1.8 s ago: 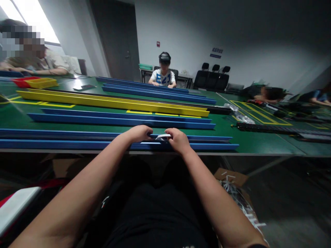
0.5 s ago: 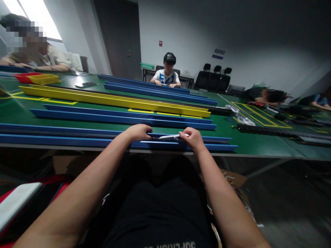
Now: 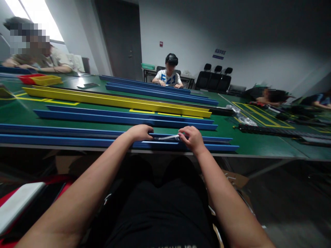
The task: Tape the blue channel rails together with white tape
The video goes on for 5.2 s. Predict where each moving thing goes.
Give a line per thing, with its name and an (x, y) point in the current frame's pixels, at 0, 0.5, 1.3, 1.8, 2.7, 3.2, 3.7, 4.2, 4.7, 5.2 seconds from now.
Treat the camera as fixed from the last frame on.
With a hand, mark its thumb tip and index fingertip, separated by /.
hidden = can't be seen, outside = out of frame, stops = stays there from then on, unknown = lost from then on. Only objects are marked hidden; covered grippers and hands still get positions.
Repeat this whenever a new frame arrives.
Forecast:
blue channel rail: (106, 139) (105, 139) (105, 139) (105, 139) (113, 140) (115, 140) (118, 140) (112, 139) (106, 139) (105, 138)
white tape strip: (171, 137) (175, 138) (176, 141) (184, 141) (200, 143) (200, 143) (201, 142) (167, 139) (168, 139) hidden
left hand: (153, 138)/(152, 135) (153, 138)/(152, 135) (153, 138)/(152, 135) (153, 138)/(153, 135) (165, 139)/(165, 137) (175, 140)/(172, 138) (175, 140)/(171, 138) (159, 139)/(156, 138) (155, 139)/(153, 137) (156, 133)/(154, 137)
right hand: (180, 134)/(178, 133) (183, 140)/(177, 139) (180, 142)/(179, 143) (182, 142)/(179, 143) (181, 142)/(179, 142) (181, 141)/(178, 140) (181, 141)/(179, 140) (171, 140)/(169, 141) (173, 140)/(169, 141) (173, 140)/(172, 141)

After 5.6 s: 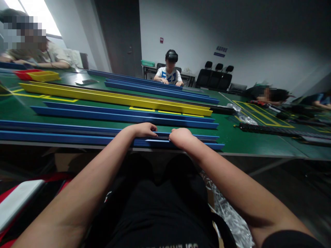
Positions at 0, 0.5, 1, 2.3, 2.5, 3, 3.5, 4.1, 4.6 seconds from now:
blue channel rail: (103, 136) (104, 137) (107, 136) (110, 137) (111, 137) (114, 137) (117, 138) (108, 138) (103, 138)
white tape strip: hidden hidden hidden hidden (185, 138) (190, 135) (189, 135) (169, 136) (170, 135)
left hand: (157, 136)/(154, 136) (156, 137)/(155, 136) (167, 138)/(163, 136) (176, 139)/(173, 136) (178, 139)/(175, 137) (179, 139)/(176, 136) (180, 139)/(176, 137) (161, 139)/(158, 138) (161, 139)/(156, 137)
right hand: (173, 139)/(172, 140) (173, 139)/(172, 140) (178, 137)/(174, 139) (186, 138)/(186, 140) (185, 138)/(186, 138) (196, 128)/(196, 133) (194, 129)/(195, 134) (174, 129)/(176, 134) (177, 129)/(178, 134)

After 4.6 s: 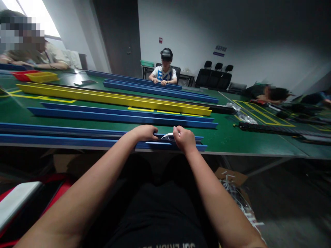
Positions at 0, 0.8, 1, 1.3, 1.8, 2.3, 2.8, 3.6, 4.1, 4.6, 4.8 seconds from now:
blue channel rail: (99, 138) (97, 139) (97, 139) (93, 139) stops

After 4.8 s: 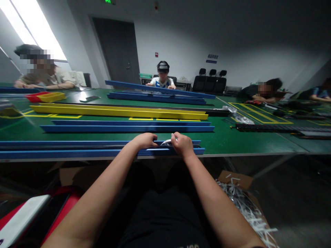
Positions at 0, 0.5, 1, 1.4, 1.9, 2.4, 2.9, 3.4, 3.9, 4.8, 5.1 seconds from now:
white tape strip: (167, 141) (167, 141) (167, 141) (167, 141) (167, 141) (168, 146) (177, 144) (176, 144) (176, 144) (200, 142) (200, 142)
left hand: (158, 146)/(155, 144) (158, 146)/(155, 144) (158, 146)/(155, 144) (158, 146)/(155, 144) (158, 146)/(155, 144) (158, 147)/(155, 144) (157, 146)/(155, 143) (157, 146)/(155, 143) (157, 146)/(155, 143) (172, 146)/(169, 144) (172, 145)/(169, 144)
right hand: (173, 135)/(174, 140) (173, 135)/(174, 140) (173, 136)/(174, 140) (173, 135)/(174, 140) (172, 136)/(174, 140) (181, 145)/(174, 146) (184, 149)/(179, 150) (180, 148)/(179, 147) (180, 147)/(180, 148) stops

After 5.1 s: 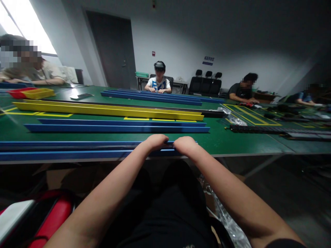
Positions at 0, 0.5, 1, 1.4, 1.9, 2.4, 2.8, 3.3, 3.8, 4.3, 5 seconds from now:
blue channel rail: (96, 151) (99, 150) (102, 150) (104, 150) (105, 150) (106, 150) (97, 150) (89, 150) stops
white tape strip: (197, 143) (196, 142) (196, 142) (196, 142) (197, 142) (197, 142) (186, 141) (156, 146) (163, 146) hidden hidden
left hand: (169, 146)/(165, 145) (169, 147)/(165, 145) (169, 146)/(165, 145) (169, 147)/(166, 145) (170, 146)/(166, 145) (170, 146)/(166, 145) (158, 147)/(153, 146) (149, 147)/(145, 146) stops
right hand: (178, 146)/(177, 147) (178, 145)/(177, 146) (178, 146)/(177, 147) (178, 146)/(177, 147) (179, 145)/(177, 146) (179, 145)/(177, 147) (167, 147)/(167, 149) (160, 148)/(158, 148) (170, 148)/(168, 147) stops

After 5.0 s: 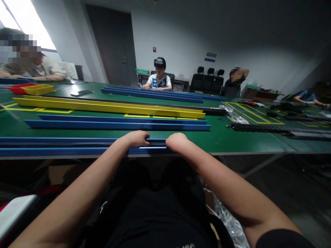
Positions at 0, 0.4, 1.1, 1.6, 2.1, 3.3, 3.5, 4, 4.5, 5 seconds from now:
white tape strip: hidden hidden (174, 143) (176, 142) (197, 139) stops
left hand: (149, 144)/(147, 142) (159, 144)/(158, 142) (159, 144)/(159, 141) (160, 144)/(159, 141) (160, 144)/(159, 141) (171, 145)/(170, 142) (178, 145)/(175, 143) stops
right hand: (171, 145)/(170, 146) (170, 144)/(170, 145) (174, 139)/(182, 140) (180, 141)/(184, 140) (181, 144)/(185, 141) (181, 143)/(185, 140) (182, 143)/(185, 140) (181, 143)/(184, 139) (181, 142)/(184, 138) (183, 138)/(186, 134)

